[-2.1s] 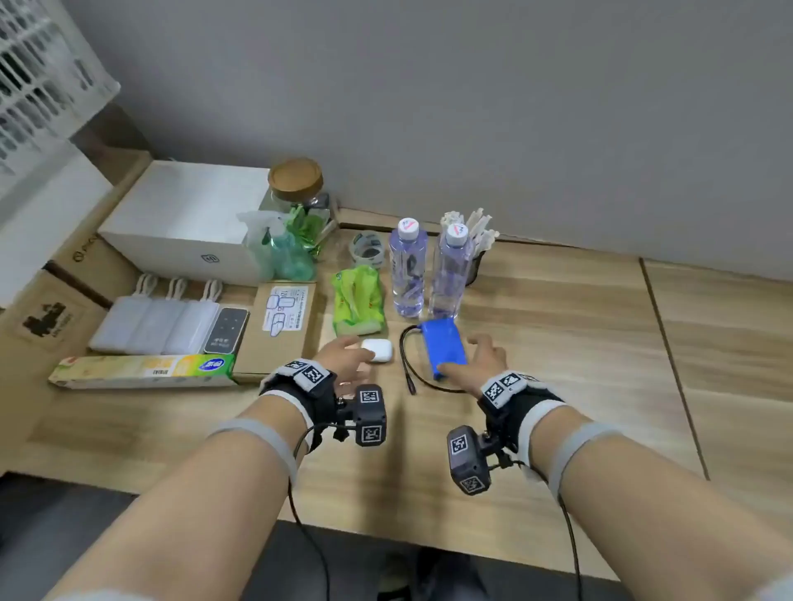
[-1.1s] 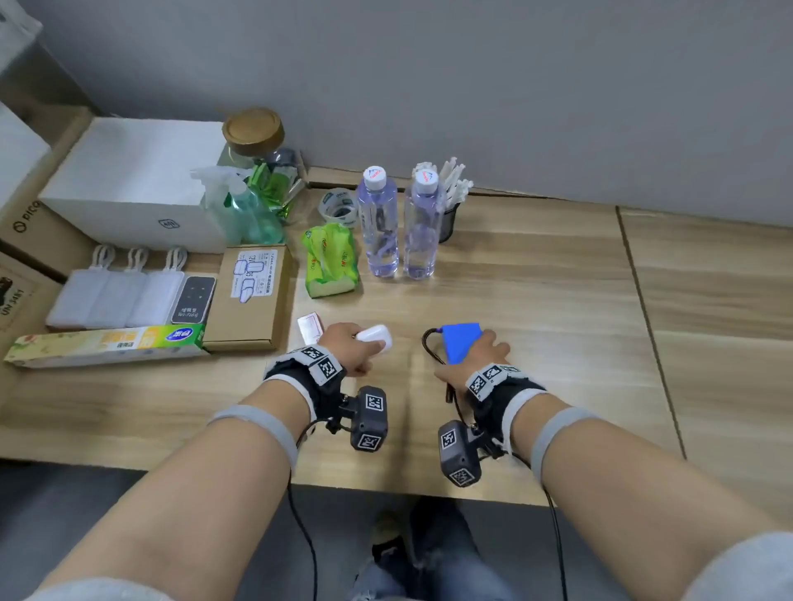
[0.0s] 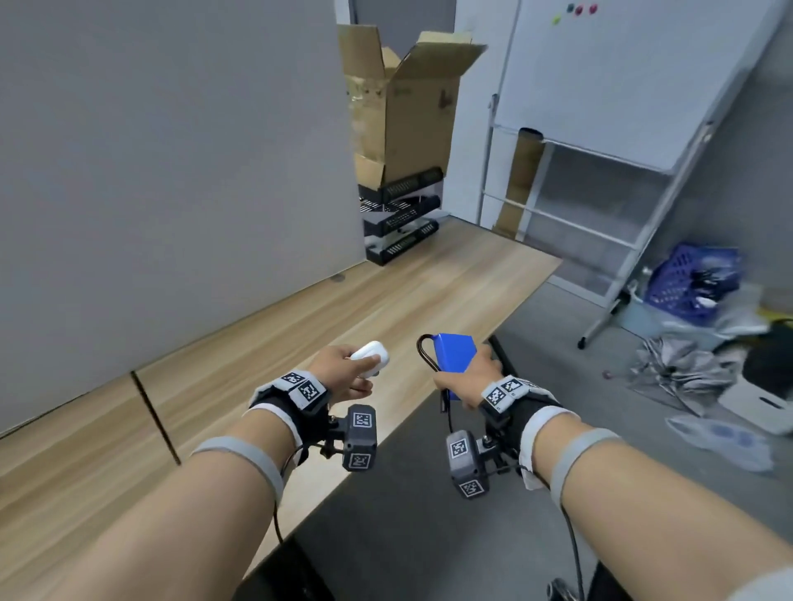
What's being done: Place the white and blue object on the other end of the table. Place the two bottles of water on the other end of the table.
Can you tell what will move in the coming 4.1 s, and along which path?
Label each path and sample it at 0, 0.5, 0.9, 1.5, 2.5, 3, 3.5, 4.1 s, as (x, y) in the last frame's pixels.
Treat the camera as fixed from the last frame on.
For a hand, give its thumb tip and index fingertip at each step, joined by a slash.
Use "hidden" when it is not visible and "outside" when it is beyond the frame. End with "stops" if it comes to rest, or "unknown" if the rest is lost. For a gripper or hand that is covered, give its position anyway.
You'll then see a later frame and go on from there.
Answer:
small white earbud case: (370, 357) (431, 284) (433, 249) (444, 244) hidden hidden hidden hidden
blue battery pack with cord: (455, 352) (488, 292) (497, 240) (474, 231) (460, 229) stops
left hand: (375, 359)/(370, 361) (430, 289)/(428, 289) (434, 252)/(430, 252) (444, 245)/(438, 248) (415, 241)/(412, 239) (328, 361)/(324, 356) outside/(160, 589) outside
right hand: (432, 382)/(470, 352) (483, 312)/(502, 292) (494, 255)/(510, 241) (472, 239)/(479, 229) (431, 225)/(428, 222) (341, 299)/(349, 304) (180, 465)/(183, 474) outside

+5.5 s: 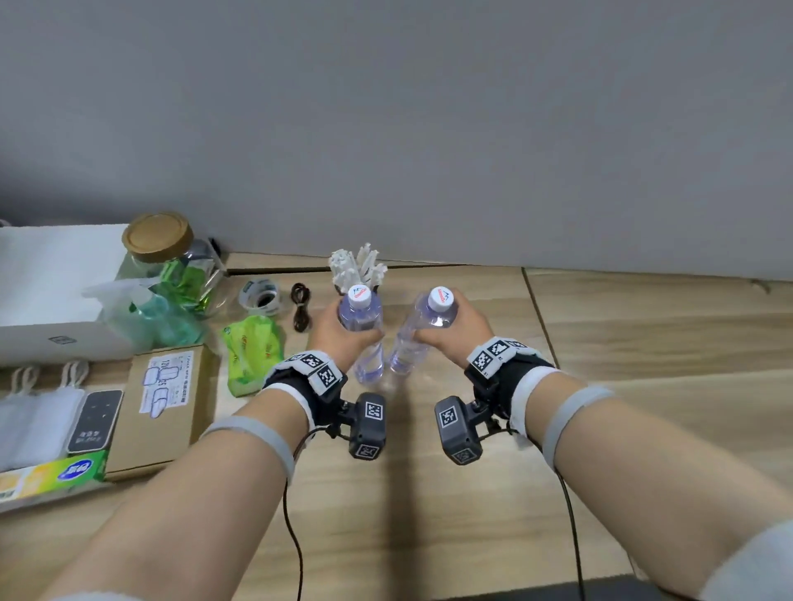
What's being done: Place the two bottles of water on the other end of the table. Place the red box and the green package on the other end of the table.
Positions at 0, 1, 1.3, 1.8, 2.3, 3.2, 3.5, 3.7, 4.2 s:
clear water bottle: (363, 332) outside outside outside outside outside stops
clear water bottle: (423, 330) outside outside outside outside outside stops
left hand: (382, 336)/(362, 308) outside outside outside outside outside/(778, 276) outside outside/(789, 389) outside
right hand: (412, 336)/(427, 304) outside outside outside outside outside outside outside (739, 551)/(758, 570)

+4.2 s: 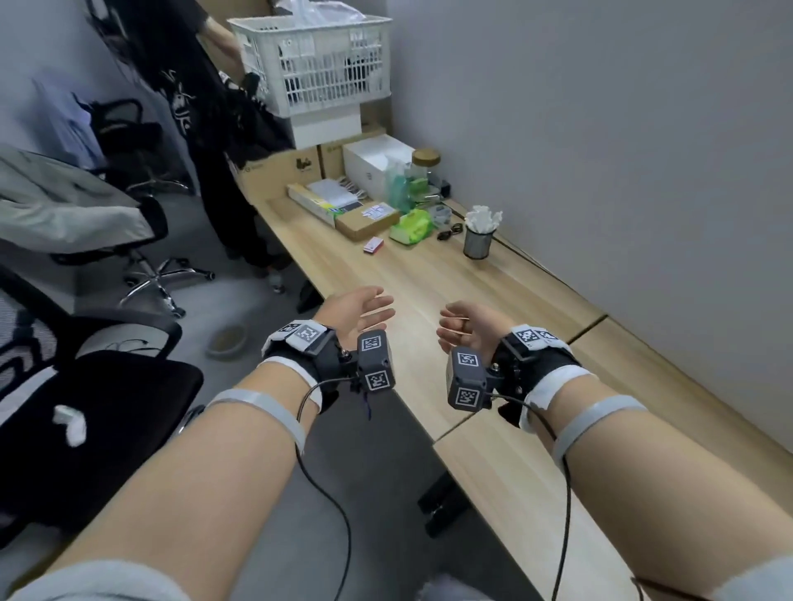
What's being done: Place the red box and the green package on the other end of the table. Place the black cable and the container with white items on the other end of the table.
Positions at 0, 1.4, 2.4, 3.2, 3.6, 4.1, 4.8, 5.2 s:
small red and white box: (373, 245) (373, 245) (482, 207) outside outside outside outside outside
green tissue package: (411, 227) (411, 227) (518, 242) outside outside outside outside outside
left hand: (376, 291)/(384, 293) (374, 245)/(383, 229) (492, 225)/(490, 213) outside outside outside outside outside
right hand: (446, 310)/(443, 318) (398, 233)/(409, 222) (513, 248)/(524, 251) outside outside outside outside outside

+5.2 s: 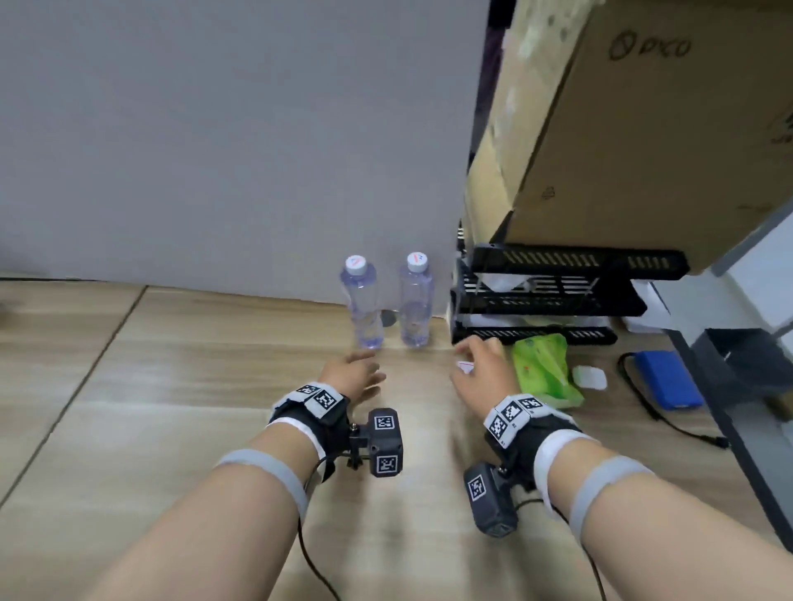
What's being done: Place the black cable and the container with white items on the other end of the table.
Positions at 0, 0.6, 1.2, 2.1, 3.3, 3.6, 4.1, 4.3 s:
left hand: (376, 367)/(378, 354) outside outside outside outside outside outside outside
right hand: (454, 375)/(453, 359) outside outside outside outside outside outside outside

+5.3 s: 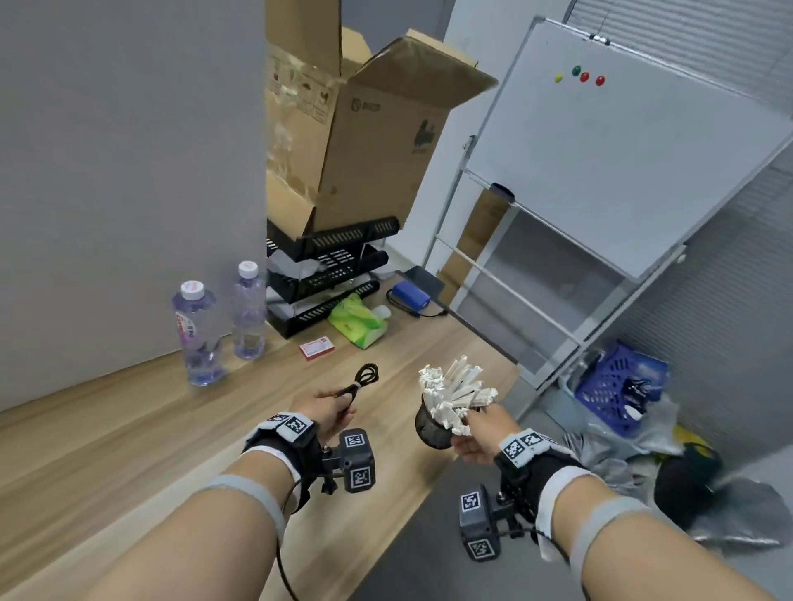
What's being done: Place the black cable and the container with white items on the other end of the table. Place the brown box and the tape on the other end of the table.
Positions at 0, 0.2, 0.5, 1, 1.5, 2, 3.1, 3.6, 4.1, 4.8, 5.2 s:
coiled black cable: (358, 382) (385, 365) (402, 343) (407, 331) (405, 338) stops
mesh cup of white sticks: (450, 403) (462, 370) (461, 334) (449, 305) stops
left hand: (348, 405)/(346, 398) (372, 381)/(369, 376) (386, 355)/(383, 353) (402, 339)/(388, 343) (329, 373)/(323, 370) unknown
right hand: (470, 422)/(455, 425) (479, 388)/(468, 392) (468, 341)/(460, 349) (452, 312)/(447, 317) (394, 350)/(393, 350) outside unknown

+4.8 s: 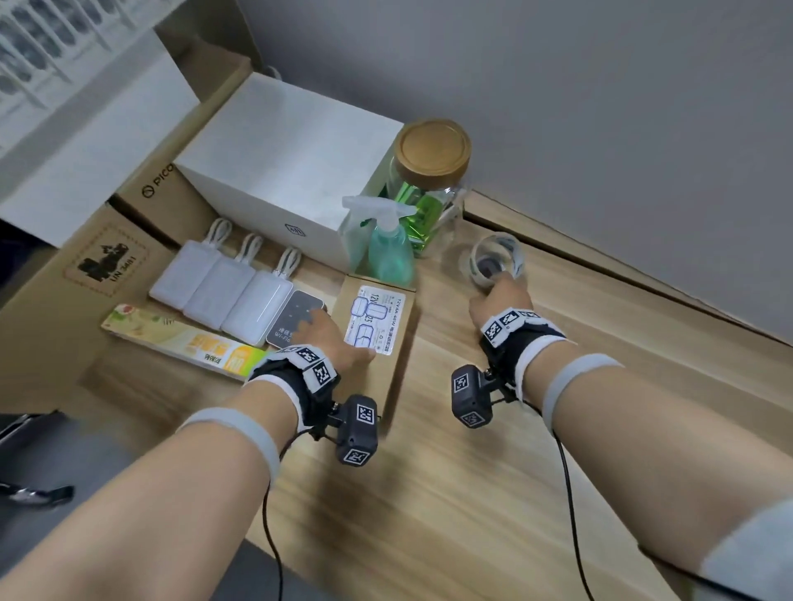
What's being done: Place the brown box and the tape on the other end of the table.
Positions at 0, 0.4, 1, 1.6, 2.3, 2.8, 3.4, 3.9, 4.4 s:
flat brown box with label: (368, 347) (395, 354) (644, 476) outside outside outside outside hidden hidden
roll of clear tape: (496, 260) (466, 324) (766, 557) outside hidden hidden hidden hidden outside
left hand: (372, 353)/(314, 315) (407, 361)/(336, 324) (673, 498)/(583, 413) outside unknown
right hand: (484, 301)/(493, 283) (464, 359)/(474, 341) (734, 572)/(755, 574) outside unknown

